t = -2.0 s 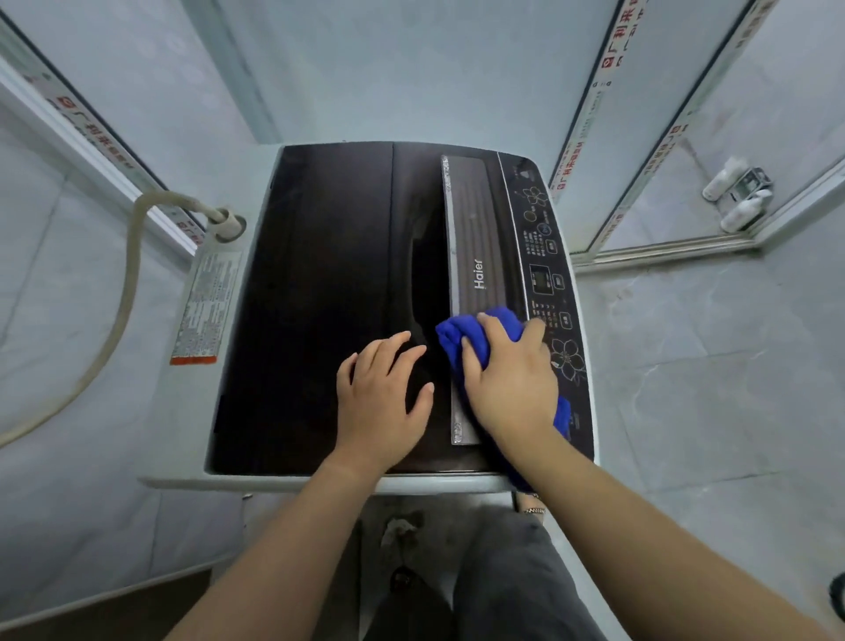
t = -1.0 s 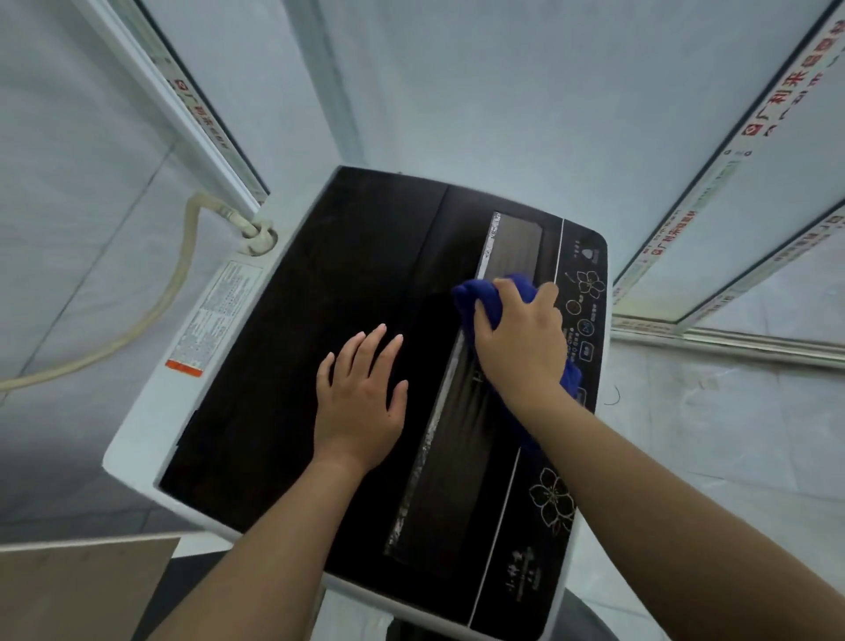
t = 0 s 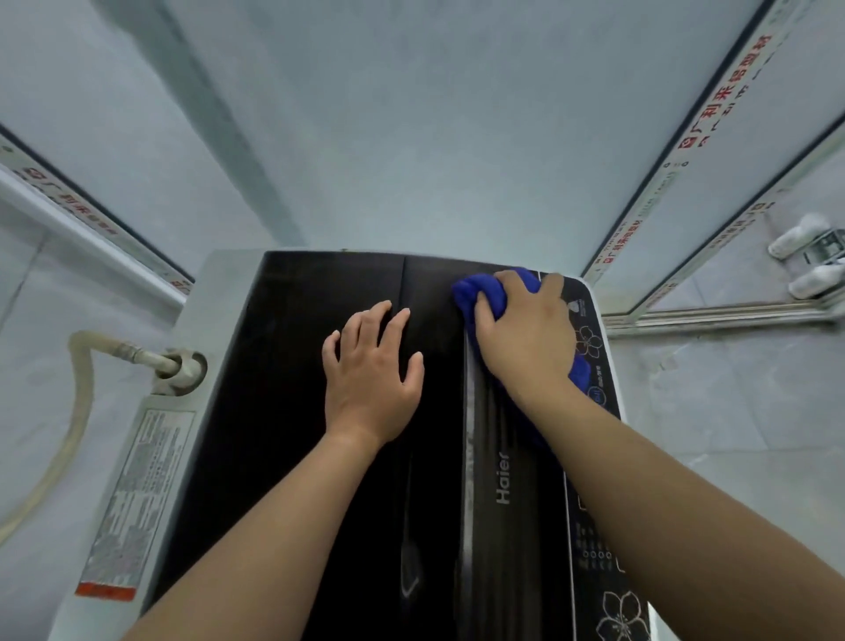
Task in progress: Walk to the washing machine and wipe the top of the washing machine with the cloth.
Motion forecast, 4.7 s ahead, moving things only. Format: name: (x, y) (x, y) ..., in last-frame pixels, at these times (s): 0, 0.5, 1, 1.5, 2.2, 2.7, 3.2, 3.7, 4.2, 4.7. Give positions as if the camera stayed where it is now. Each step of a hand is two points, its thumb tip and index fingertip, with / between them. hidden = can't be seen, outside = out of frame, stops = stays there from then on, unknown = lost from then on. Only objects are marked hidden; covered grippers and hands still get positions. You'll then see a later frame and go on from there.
blue cloth: (515, 317) (501, 302) (536, 400) (615, 496) (606, 395) (582, 317) (604, 388) outside outside outside
left hand: (417, 354)/(402, 310) (420, 355)/(403, 315) (421, 355)/(404, 312) (525, 397)/(506, 346) (520, 402)/(504, 355) (520, 403)/(505, 354) (522, 405)/(502, 358) (516, 625)/(513, 558) (520, 625)/(521, 556) outside/(448, 629)
right hand: (487, 292)/(500, 280) (470, 282)/(479, 267) (498, 384)/(513, 358) (614, 421)/(620, 400) (575, 374)/(583, 347) (559, 280)/(566, 271) (591, 343)/(598, 328) outside/(643, 617) outside/(647, 629) outside

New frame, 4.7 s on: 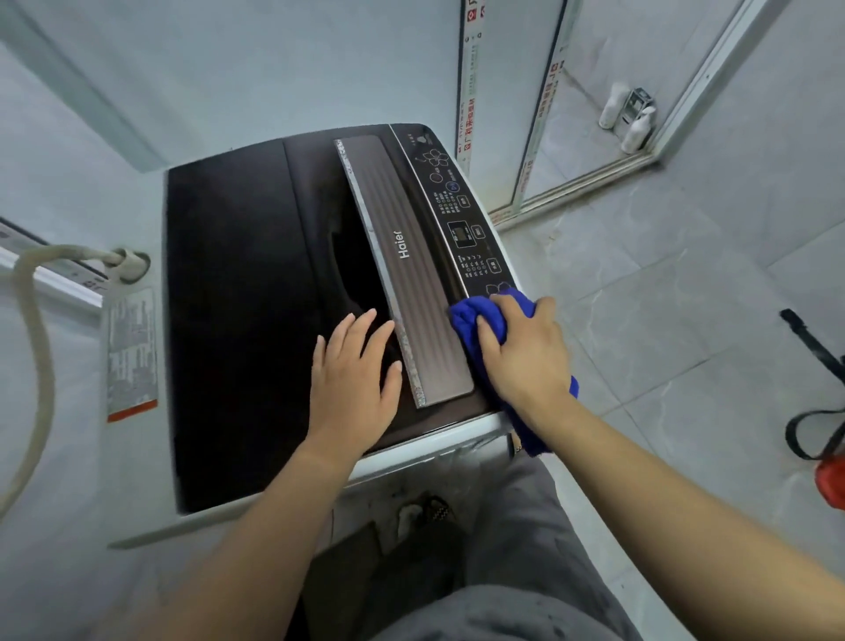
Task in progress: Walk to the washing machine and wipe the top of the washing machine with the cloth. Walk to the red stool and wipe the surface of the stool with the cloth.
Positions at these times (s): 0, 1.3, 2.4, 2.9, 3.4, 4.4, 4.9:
blue cloth: (507, 357) (414, 391) (268, 441) (432, 427) (609, 589) outside outside
left hand: (393, 364)/(386, 325) (313, 471)/(272, 459) (199, 517)/(133, 521) (420, 526)/(354, 561) outside outside outside
right hand: (486, 314)/(495, 296) (384, 422)/(366, 387) (217, 486)/(194, 449) (421, 470)/(380, 447) outside outside outside

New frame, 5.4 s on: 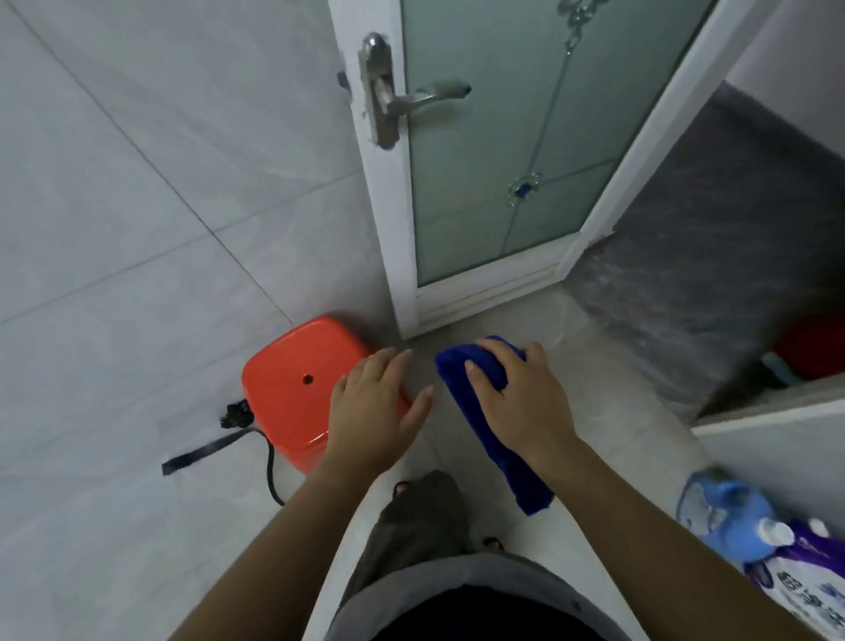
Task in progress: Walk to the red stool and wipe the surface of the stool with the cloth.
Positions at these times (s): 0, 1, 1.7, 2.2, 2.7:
blue cloth: (491, 412) (296, 308) (308, 366) (307, 374) (307, 374)
left hand: (429, 387)/(409, 350) (262, 336)/(236, 368) (283, 386)/(270, 410) (284, 388)/(271, 415) (271, 363)/(238, 397)
right hand: (472, 360)/(481, 335) (245, 300)/(227, 293) (273, 367)/(263, 363) (288, 380)/(268, 370) (255, 353)/(223, 348)

